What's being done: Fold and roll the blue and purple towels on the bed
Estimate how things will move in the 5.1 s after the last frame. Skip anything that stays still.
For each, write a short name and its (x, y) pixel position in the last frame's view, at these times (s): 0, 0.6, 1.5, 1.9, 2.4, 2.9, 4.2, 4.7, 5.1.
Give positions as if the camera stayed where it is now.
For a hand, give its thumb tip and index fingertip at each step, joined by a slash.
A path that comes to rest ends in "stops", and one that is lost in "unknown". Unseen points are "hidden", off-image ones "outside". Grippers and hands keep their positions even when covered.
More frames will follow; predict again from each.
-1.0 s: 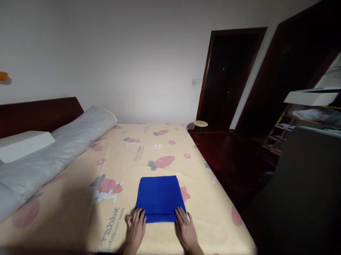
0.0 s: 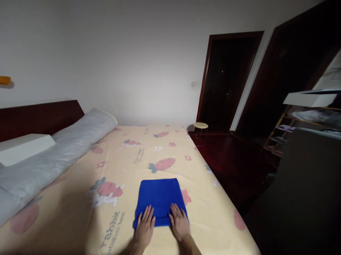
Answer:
blue towel: (160, 201) (161, 201) (160, 201) (160, 200) (161, 200) (161, 201) (160, 209) stops
left hand: (152, 220)/(154, 209) (154, 218)/(156, 207) (147, 216)/(149, 206) (147, 211)/(148, 201) (155, 211)/(157, 201) (142, 228)/(148, 221) (148, 233)/(151, 222) (144, 231)/(148, 220) (147, 225)/(147, 213)
right hand: (169, 216)/(168, 207) (165, 214)/(164, 206) (170, 210)/(170, 201) (171, 207)/(171, 199) (165, 211)/(164, 202) (178, 226)/(175, 219) (173, 233)/(167, 224) (177, 229)/(173, 217) (170, 219)/(169, 210)

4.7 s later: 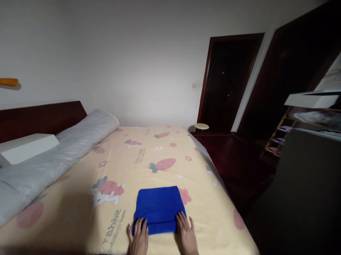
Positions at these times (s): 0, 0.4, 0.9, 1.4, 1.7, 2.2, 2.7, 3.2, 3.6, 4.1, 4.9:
blue towel: (159, 209) (160, 208) (160, 206) (160, 205) (160, 209) (160, 210) (161, 209) (159, 204) stops
left hand: (145, 229)/(148, 218) (148, 224)/(148, 212) (150, 220)/(152, 211) (152, 219)/(155, 209) (140, 217)/(143, 207) (145, 214)/(146, 204) (144, 238)/(150, 224) (144, 220)/(148, 213) (152, 217)/(156, 208) (145, 216)/(150, 209) (154, 213)/(158, 209)
right hand: (177, 228)/(173, 216) (171, 218)/(170, 210) (168, 215)/(166, 207) (163, 217)/(159, 208) (176, 210)/(174, 201) (177, 208)/(176, 200) (178, 231)/(172, 224) (178, 222)/(173, 214) (164, 218)/(159, 209) (170, 213)/(168, 208) (165, 212)/(163, 207)

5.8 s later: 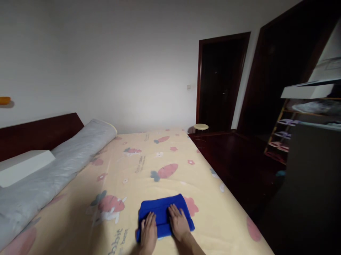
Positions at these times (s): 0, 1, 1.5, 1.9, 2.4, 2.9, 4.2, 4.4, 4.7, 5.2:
blue towel: (164, 215) (164, 215) (164, 216) (163, 228) (162, 227) (162, 224) (162, 224) (162, 224) (162, 227) (161, 222)
right hand: (171, 218)/(168, 208) (186, 237)/(178, 226) (182, 230)/(178, 225) (184, 238)/(178, 233) (170, 235)/(166, 224) (167, 238)/(161, 226) (178, 216)/(177, 206) (174, 230)/(167, 221) (185, 245)/(178, 230) (178, 228)/(176, 226)

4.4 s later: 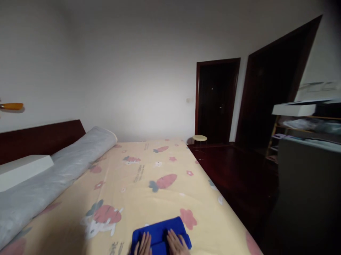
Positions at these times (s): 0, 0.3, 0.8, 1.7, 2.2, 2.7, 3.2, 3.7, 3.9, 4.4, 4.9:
blue towel: (160, 237) (160, 240) (160, 234) (159, 232) (159, 232) (158, 230) (158, 229) (160, 230) (160, 236) (159, 245) (160, 243)
left hand: (148, 246)/(152, 234) outside/(152, 248) (142, 252)/(145, 240) (149, 245)/(153, 229) (158, 242)/(157, 226) (156, 230)/(154, 218) (149, 228)/(148, 216) (139, 247)/(146, 229) (139, 252)/(146, 236) outside/(159, 235) outside/(152, 229)
right hand: (173, 244)/(166, 234) outside/(177, 244) (177, 241)/(175, 239) (167, 248)/(163, 229) (166, 243)/(161, 224) (161, 227)/(160, 217) (167, 224)/(167, 213) (177, 237)/(171, 218) (175, 241)/(173, 228) (166, 252)/(159, 231) (178, 251)/(171, 222)

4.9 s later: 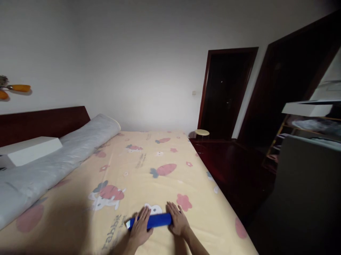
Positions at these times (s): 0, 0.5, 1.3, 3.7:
blue towel: (157, 220) (155, 221) (155, 218) (166, 232)
left hand: (148, 229)/(150, 209) (141, 230)/(141, 211) (140, 230)/(141, 211) (168, 254)/(167, 241)
right hand: (172, 228)/(167, 205) (175, 225)/(170, 204) (166, 224)/(163, 206) (164, 227)/(159, 213)

